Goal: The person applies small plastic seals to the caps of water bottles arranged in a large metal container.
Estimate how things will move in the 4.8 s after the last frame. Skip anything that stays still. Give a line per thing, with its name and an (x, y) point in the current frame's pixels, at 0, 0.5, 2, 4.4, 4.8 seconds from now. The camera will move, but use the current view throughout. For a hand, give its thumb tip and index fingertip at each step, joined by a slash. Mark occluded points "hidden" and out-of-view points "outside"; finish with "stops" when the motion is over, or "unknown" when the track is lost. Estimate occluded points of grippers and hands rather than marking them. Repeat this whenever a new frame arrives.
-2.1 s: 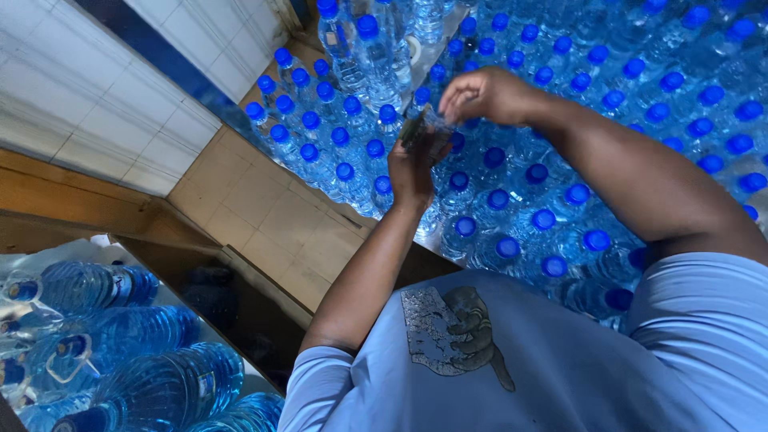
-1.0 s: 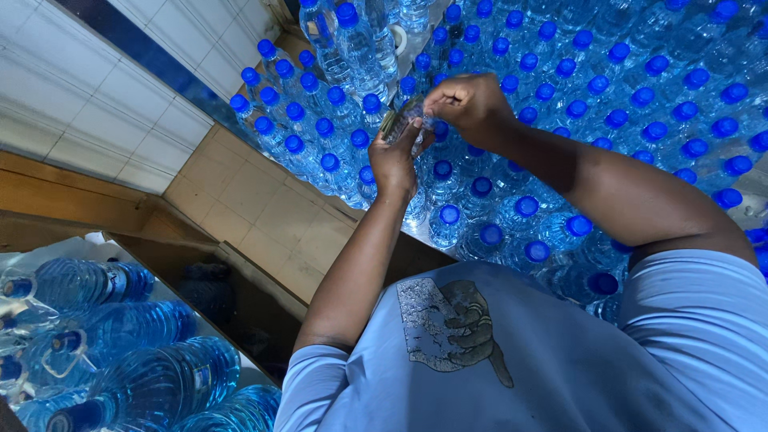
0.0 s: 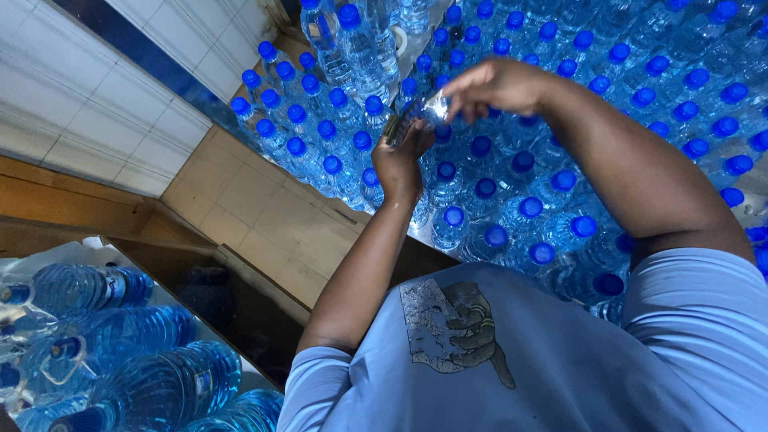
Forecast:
stack of clear plastic seals: (403, 124) (407, 121) (401, 129) (414, 135) (479, 183)
clear plastic seal: (436, 108) (475, 30) hidden hidden hidden
left hand: (420, 123)/(407, 114) (428, 120)/(419, 104) (420, 125)/(418, 111) (430, 126)/(426, 119) (504, 182)/(509, 184)
right hand: (458, 92)/(441, 95) (478, 28)/(478, 22) (426, 111)/(426, 111) (471, 35)/outside (642, 283)/(634, 271)

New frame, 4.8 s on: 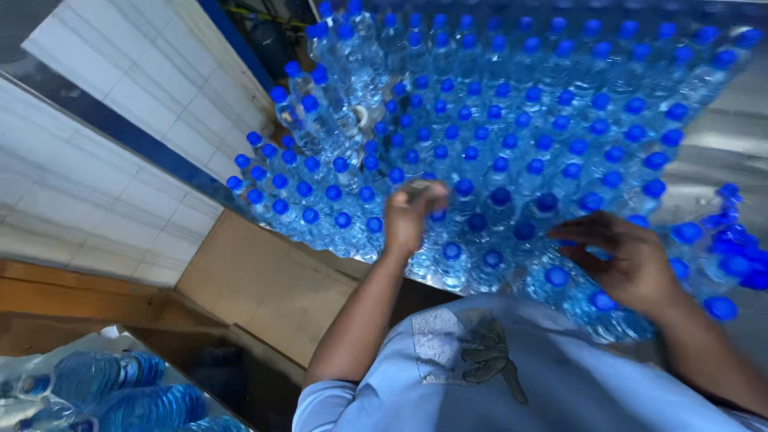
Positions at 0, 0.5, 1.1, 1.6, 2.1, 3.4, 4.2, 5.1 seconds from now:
stack of clear plastic seals: (419, 192) (510, 269) (431, 261) (415, 212) (399, 201) (389, 195) (393, 201) (390, 208)
clear plastic seal: hidden hidden hidden (442, 196) (454, 132) hidden hidden hidden
clear plastic seal: hidden hidden hidden hidden hidden (403, 179) (450, 128) hidden
left hand: (437, 187)/(443, 188) (535, 287)/(534, 273) (460, 266)/(454, 259) (438, 208)/(432, 207) (419, 195)/(416, 192) (403, 188)/(394, 186) (406, 193)/(398, 194) (401, 198)/(393, 198)
right hand: (562, 245)/(551, 236) (544, 280)/(549, 272) (462, 277)/(460, 264) (449, 195)/(445, 191) (458, 140)/(451, 137) (408, 177)/(404, 173) (452, 121)/(451, 126) (442, 141)/(436, 130)

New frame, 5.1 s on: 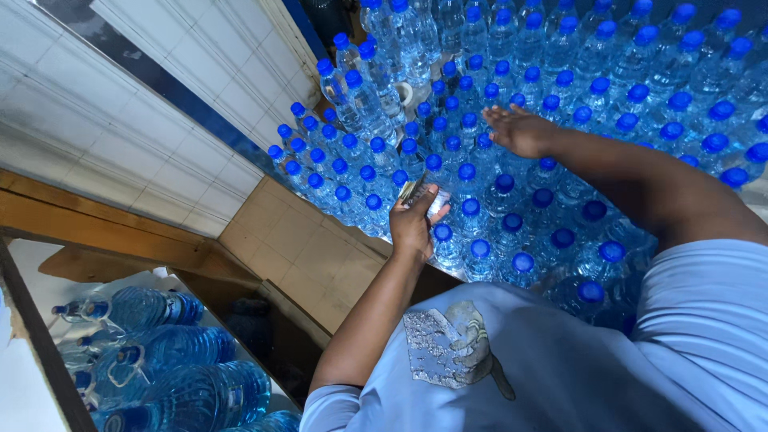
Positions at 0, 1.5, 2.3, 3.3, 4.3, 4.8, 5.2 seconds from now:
stack of clear plastic seals: (424, 196) (419, 207) (419, 207) (410, 209) stops
left hand: (436, 188)/(428, 186) (431, 200)/(425, 193) (433, 200)/(427, 195) (423, 202)/(417, 195) (417, 202)/(418, 198) (410, 197)/(408, 194) (416, 201)/(411, 196)
right hand: (489, 133)/(484, 120) (527, 88)/(524, 90) (500, 106)/(509, 94) (435, 200)/(429, 194) (495, 82)/(496, 84) (419, 179)/(416, 173) (421, 189)/(418, 187)

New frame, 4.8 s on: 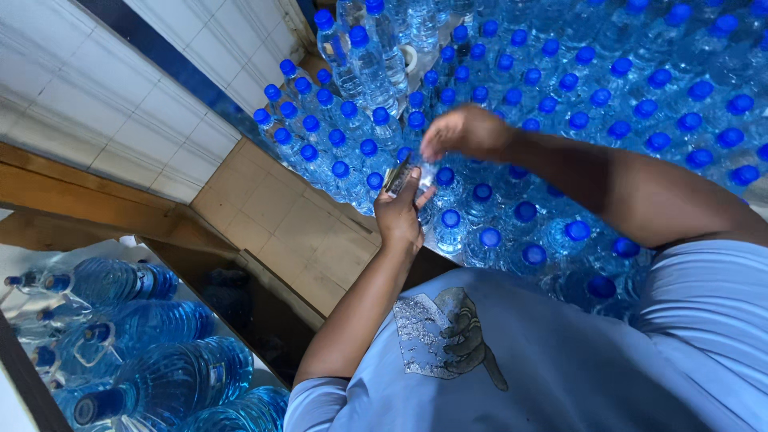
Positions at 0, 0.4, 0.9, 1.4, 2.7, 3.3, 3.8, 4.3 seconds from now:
stack of clear plastic seals: (406, 176) (410, 181) (408, 185) (417, 181) (419, 182) (416, 188) (417, 195) (424, 212)
clear plastic seal: hidden (428, 171) (428, 184) (517, 34) hidden hidden hidden hidden
left hand: (417, 169)/(413, 166) (424, 174)/(417, 168) (420, 181)/(415, 186) (422, 178)/(428, 166) (433, 178)/(430, 172) (429, 183)/(426, 177) (427, 188)/(425, 182) (430, 205)/(436, 197)
right hand: (428, 150)/(425, 142) (431, 161)/(428, 158) (450, 173)/(428, 177) (523, 27)/(518, 22) (441, 166)/(439, 157) (563, 46)/(554, 40) (535, 47)/(550, 31) (541, 74)/(560, 35)

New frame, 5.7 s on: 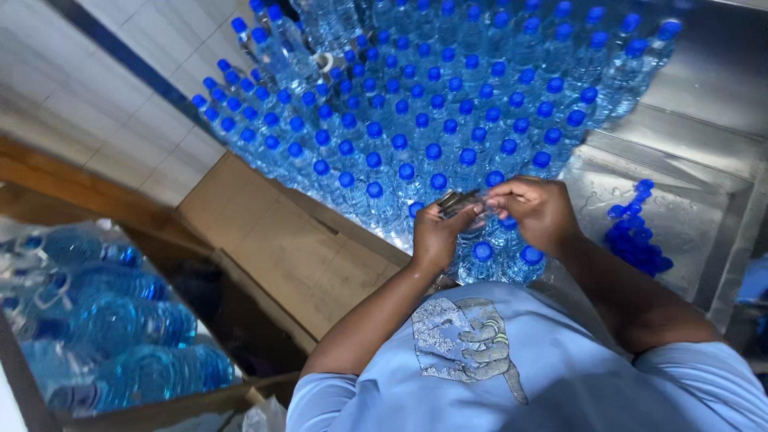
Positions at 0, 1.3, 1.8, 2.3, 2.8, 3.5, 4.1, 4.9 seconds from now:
stack of clear plastic seals: (460, 204) (330, 158) (328, 149) (322, 143) (326, 141) (330, 141) (326, 136) (323, 141)
left hand: (485, 209)/(481, 200) (334, 152)/(338, 148) (329, 143)/(332, 139) (332, 137)/(329, 135) (336, 139)/(332, 137) (335, 136)/(334, 134) stops
right hand: (487, 202)/(487, 199) (416, 101)/(417, 99) (384, 119)/(384, 100) (332, 135)/(331, 129) (350, 123)/(343, 123) (414, 83)/(418, 80) (337, 130)/(336, 122) (395, 83)/(390, 78)

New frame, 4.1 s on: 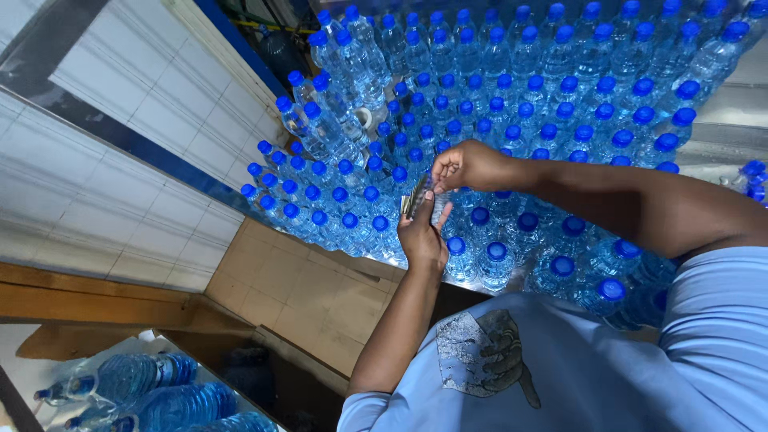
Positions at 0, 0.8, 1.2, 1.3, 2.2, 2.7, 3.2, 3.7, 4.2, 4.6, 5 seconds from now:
stack of clear plastic seals: (422, 200) (422, 206) (425, 205) (425, 207) (418, 204) (419, 206) (435, 206) (439, 204) (443, 214) (539, 226) (577, 240)
clear plastic seal: hidden hidden hidden hidden hidden hidden hidden hidden hidden (559, 212) (605, 235)
left hand: (430, 192)/(423, 190) (433, 195)/(426, 193) (433, 195)/(428, 195) (433, 196)/(428, 195) (434, 196)/(424, 194) (430, 201)/(423, 197) (450, 201)/(445, 193) (451, 203)/(449, 196) (450, 205)/(444, 201) (564, 219)/(552, 212) (598, 228)/(583, 228)
right hand: (438, 192)/(434, 183) (477, 125)/(467, 120) (496, 99)/(496, 100) (498, 96)/(496, 100) (441, 194)/(437, 191) (455, 200)/(440, 197) (510, 76)/(509, 74) (485, 83)/(497, 76) (468, 106)/(476, 83) (566, 215)/(562, 209) (644, 237)/(620, 231)

